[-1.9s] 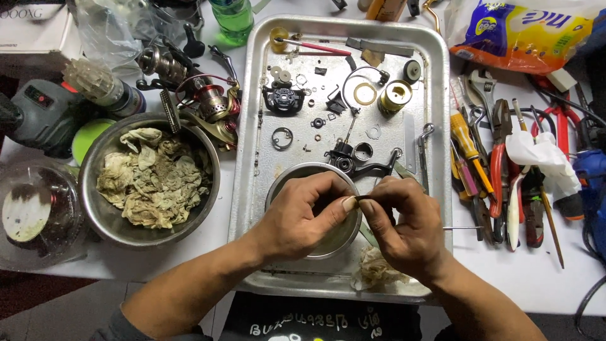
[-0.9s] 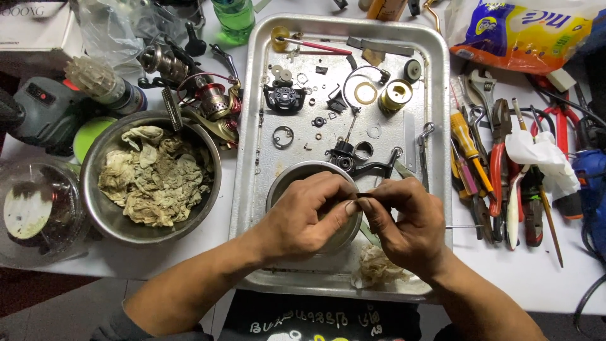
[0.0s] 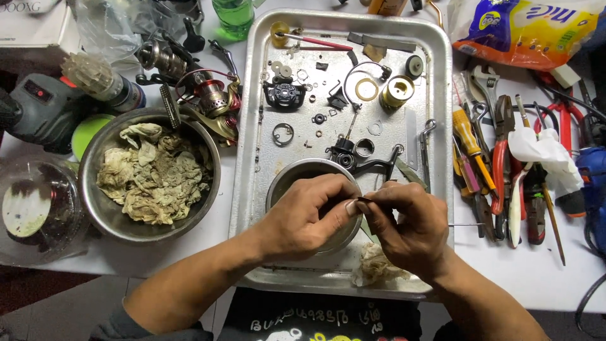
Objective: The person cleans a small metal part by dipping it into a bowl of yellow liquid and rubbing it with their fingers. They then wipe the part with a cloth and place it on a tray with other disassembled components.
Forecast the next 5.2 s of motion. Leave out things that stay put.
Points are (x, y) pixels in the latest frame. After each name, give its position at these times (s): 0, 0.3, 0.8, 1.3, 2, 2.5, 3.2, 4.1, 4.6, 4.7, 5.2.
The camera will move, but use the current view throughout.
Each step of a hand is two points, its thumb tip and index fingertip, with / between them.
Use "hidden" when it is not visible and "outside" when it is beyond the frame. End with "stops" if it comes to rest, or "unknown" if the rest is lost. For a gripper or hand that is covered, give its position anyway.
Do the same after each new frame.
left hand: (355, 207)/(361, 208) (359, 208)/(364, 213) (357, 203)/(359, 207) (356, 205)/(359, 204) (360, 210)/(363, 215) (359, 222)/(360, 226) (359, 222)/(357, 221) (355, 215)/(354, 217) (359, 219)/(357, 220) stops

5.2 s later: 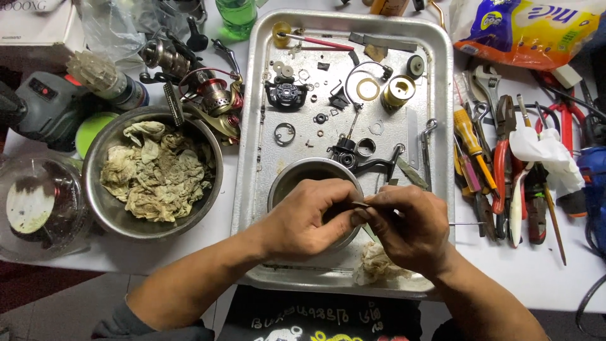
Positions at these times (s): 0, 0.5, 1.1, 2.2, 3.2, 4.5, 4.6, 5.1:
small brown piece of sandpaper: (361, 205) (362, 206) (375, 196) (372, 208) (391, 198) (364, 188) stops
tiny metal part: hidden hidden (367, 212) (365, 211) (351, 204) (358, 196) stops
left hand: (363, 216)/(360, 220) (360, 215)/(361, 222) (363, 220)/(367, 224) (361, 215)/(363, 213) (347, 205)/(358, 208) (353, 199)/(351, 199) (354, 200)/(354, 200) (362, 206)/(364, 209)
right hand: (368, 206)/(369, 204) (366, 204)/(366, 204) (385, 200)/(388, 196) (373, 211)/(374, 198) (395, 199)/(385, 191) (378, 190)/(381, 182) (369, 192)/(374, 178) (374, 192)/(376, 187)

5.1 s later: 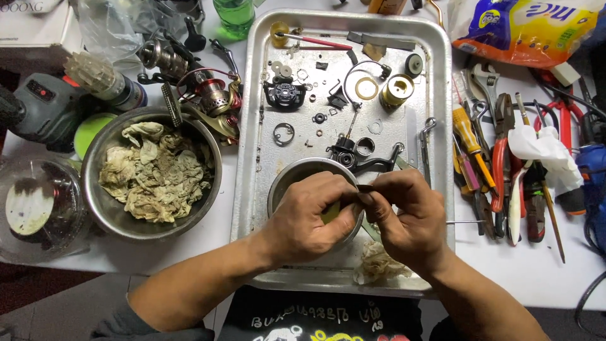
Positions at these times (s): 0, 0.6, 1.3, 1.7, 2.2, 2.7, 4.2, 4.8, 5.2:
small brown piece of sandpaper: (365, 188) (382, 183) (366, 189) (375, 188) (365, 187) (383, 178) (367, 191) (365, 194) (360, 194)
tiny metal part: (360, 197) (363, 199) (363, 197) (364, 196) (366, 202) (368, 210) hidden hidden hidden
right hand: (372, 191)/(374, 186) (381, 187)/(385, 183) (375, 192)/(377, 186) (377, 190)/(382, 188) (374, 188)/(378, 185) (389, 180)/(391, 179) (377, 194)/(380, 191) (370, 193)/(374, 192) (371, 192)/(375, 191)

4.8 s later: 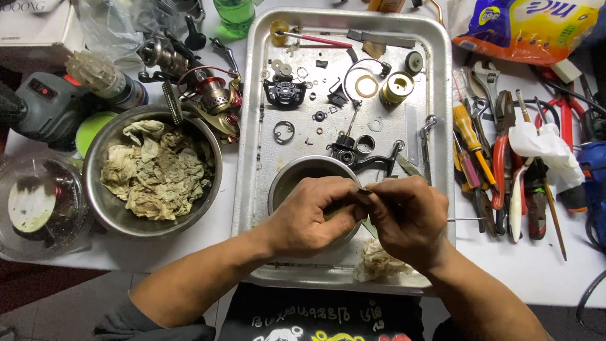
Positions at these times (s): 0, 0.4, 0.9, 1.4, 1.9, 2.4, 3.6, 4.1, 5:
small brown piece of sandpaper: (365, 191) (360, 192) (376, 178) (365, 189) (364, 187) (365, 186) (364, 185) (385, 186) (372, 204)
left hand: (366, 209)/(368, 216) (360, 201)/(362, 208) (366, 205)/(367, 213) (365, 203)/(366, 212) (364, 205)/(370, 213) (370, 207)/(371, 215) (364, 210)/(365, 218) (367, 210)/(373, 212) (362, 222)/(376, 223)
right hand: (370, 190)/(374, 189) (371, 190)/(375, 189) (383, 179)/(385, 180) (369, 189)/(376, 188) (368, 186)/(374, 186) (366, 188)/(372, 188) (372, 185)/(376, 184) (388, 189)/(391, 182) (365, 219)/(373, 213)

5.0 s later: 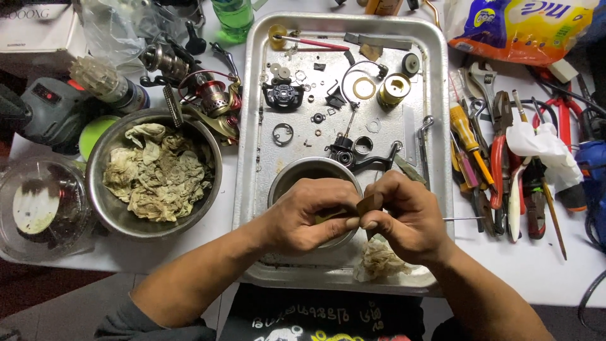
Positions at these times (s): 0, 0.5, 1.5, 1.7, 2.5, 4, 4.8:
small brown piece of sandpaper: (369, 204) (372, 201) (369, 201) (368, 202) (361, 198) (363, 185) (373, 178)
left hand: (359, 221)/(372, 222) (360, 214)/(368, 214) (360, 212)/(372, 217) (357, 210)/(368, 217) (360, 206)/(360, 216) (357, 193)/(362, 197) (357, 195)/(360, 201)
right hand: (362, 219)/(370, 212) (364, 214)/(375, 213) (362, 216)/(373, 212) (359, 215)/(373, 208) (365, 201)/(372, 195) (371, 191)/(379, 189) (381, 182)/(387, 184)

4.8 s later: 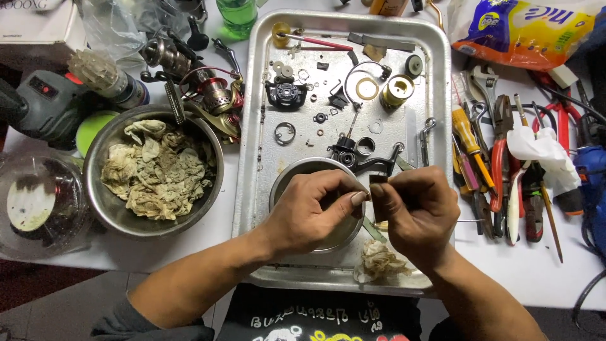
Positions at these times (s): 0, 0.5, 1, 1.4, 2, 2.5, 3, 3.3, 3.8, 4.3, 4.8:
small brown piece of sandpaper: (378, 179) (375, 175) (371, 186) (371, 182) (372, 197) (367, 206) (362, 217) (364, 219) (364, 222) (380, 206) (361, 213)
tiny metal part: (367, 195) (372, 207) hidden hidden hidden hidden hidden hidden hidden (366, 223) hidden
left hand: (362, 197)/(365, 202) (368, 206)/(368, 213) (370, 213)/(373, 216) (374, 219)/(368, 224) (368, 208)/(372, 202) (360, 210)/(371, 211) (363, 216)/(370, 223) (361, 217)/(370, 221) (356, 218)/(370, 221) (363, 219)/(367, 220) (365, 217)/(369, 216)
right hand: (385, 183)/(392, 185) (377, 176)/(386, 179) (378, 186)/(382, 193) (377, 186)/(384, 190) (376, 200)/(373, 191) (370, 209)/(378, 205) (369, 215)/(373, 196) (370, 219)/(374, 194) (369, 218)/(372, 193) (392, 208)/(387, 194) (372, 211)/(374, 208)

